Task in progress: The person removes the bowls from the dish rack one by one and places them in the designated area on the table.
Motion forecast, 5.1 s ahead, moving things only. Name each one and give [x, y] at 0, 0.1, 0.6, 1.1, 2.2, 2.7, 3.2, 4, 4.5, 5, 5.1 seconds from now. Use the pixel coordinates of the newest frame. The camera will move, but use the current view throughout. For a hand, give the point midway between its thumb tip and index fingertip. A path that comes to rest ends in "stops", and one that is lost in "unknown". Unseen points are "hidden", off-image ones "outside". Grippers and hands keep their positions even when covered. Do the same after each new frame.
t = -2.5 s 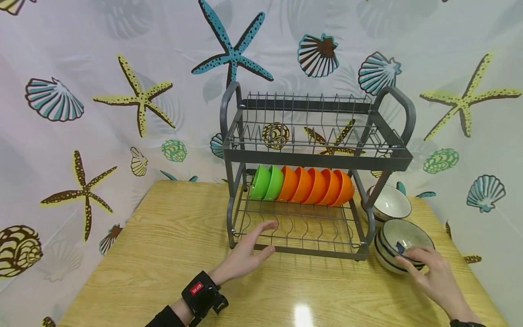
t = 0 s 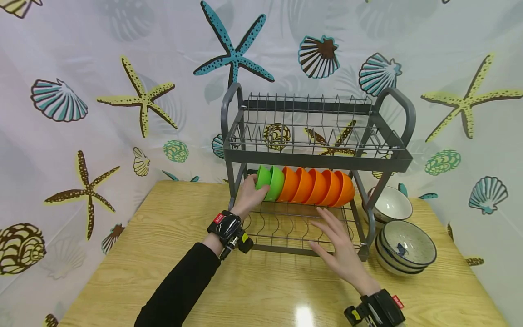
green plastic bowl: [262, 181] [262, 181] [263, 181] [263, 180] [259, 197] [235, 214] [202, 211] [204, 203] stops
left hand: [265, 180] [266, 180] [266, 183] [263, 180] [251, 204] [225, 224] [199, 224] [206, 214] [206, 210] stops
right hand: [310, 230] [308, 228] [304, 224] stops

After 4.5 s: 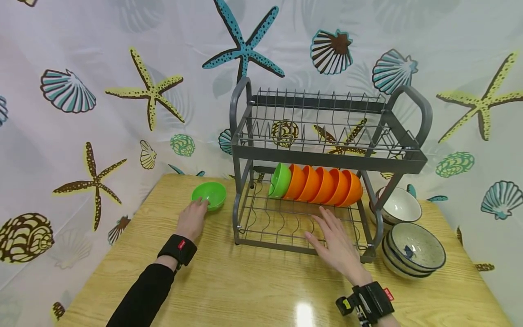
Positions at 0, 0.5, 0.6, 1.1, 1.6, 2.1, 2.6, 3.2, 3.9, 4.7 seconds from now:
left hand: [212, 206] [216, 206] [215, 206] [213, 208] [215, 213] [219, 219] [221, 222] [222, 225] unknown

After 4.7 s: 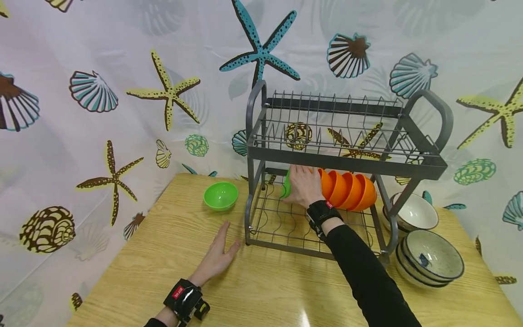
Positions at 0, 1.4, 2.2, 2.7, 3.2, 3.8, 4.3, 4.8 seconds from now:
green plastic bowl: [287, 183] [282, 176] [290, 188] [296, 205] [290, 215] [276, 221] [245, 214] [223, 201]
left hand: [236, 228] [235, 214] [256, 209] [274, 220] [278, 230] [264, 236] [234, 232] [217, 217]
right hand: [287, 180] [283, 176] [295, 185] [299, 202] [294, 212] [298, 214] [315, 214] [314, 217]

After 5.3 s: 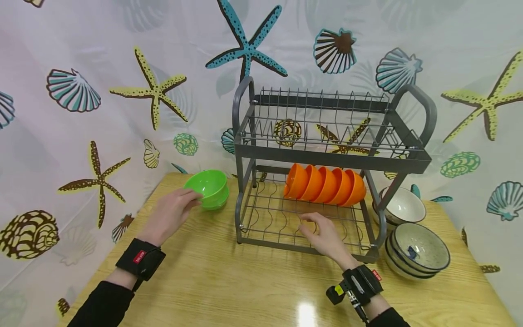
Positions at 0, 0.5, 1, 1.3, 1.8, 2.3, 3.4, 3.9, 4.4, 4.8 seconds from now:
left hand: [207, 199] [213, 198] [214, 201] [212, 203] [216, 202] [219, 195] [226, 200] [226, 204] [227, 209] [227, 211]
right hand: [299, 219] [298, 221] [298, 222] [298, 222] [298, 222] [300, 221] [303, 192] [298, 182] [294, 180] [293, 180]

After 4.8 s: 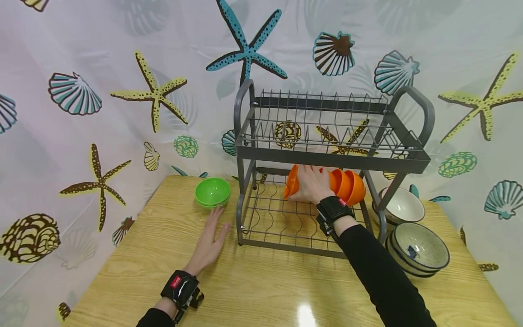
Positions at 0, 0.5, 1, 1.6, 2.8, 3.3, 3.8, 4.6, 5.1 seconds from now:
orange plastic bowl: [293, 183] [291, 183] [290, 184] [292, 183] [286, 177] [286, 182] [291, 195] [294, 215] [288, 221]
left hand: [228, 212] [228, 215] [229, 217] [230, 219] [240, 216] [253, 213] [268, 215] [279, 225] [272, 234]
right hand: [293, 181] [292, 183] [290, 182] [290, 177] [288, 180] [289, 181] [293, 192] [296, 212] [291, 217]

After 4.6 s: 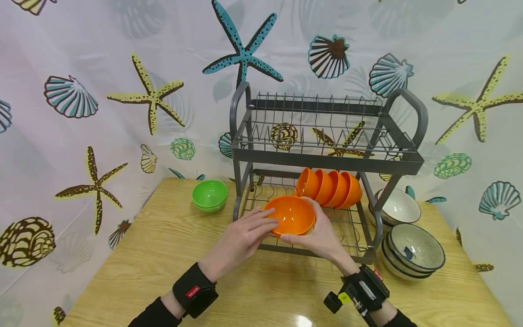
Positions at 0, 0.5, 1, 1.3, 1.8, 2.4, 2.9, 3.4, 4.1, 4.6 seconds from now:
orange plastic bowl: [290, 216] [284, 223] [267, 227] [250, 225] [226, 224] [205, 224] [199, 228] stops
left hand: [275, 227] [269, 236] [253, 241] [238, 238] [220, 241] [203, 238] [199, 240] [204, 236] [219, 234] [232, 240]
right hand: [292, 214] [287, 219] [291, 222] [299, 217] [304, 213] [305, 215] [305, 215] [305, 215] [310, 206] [309, 192]

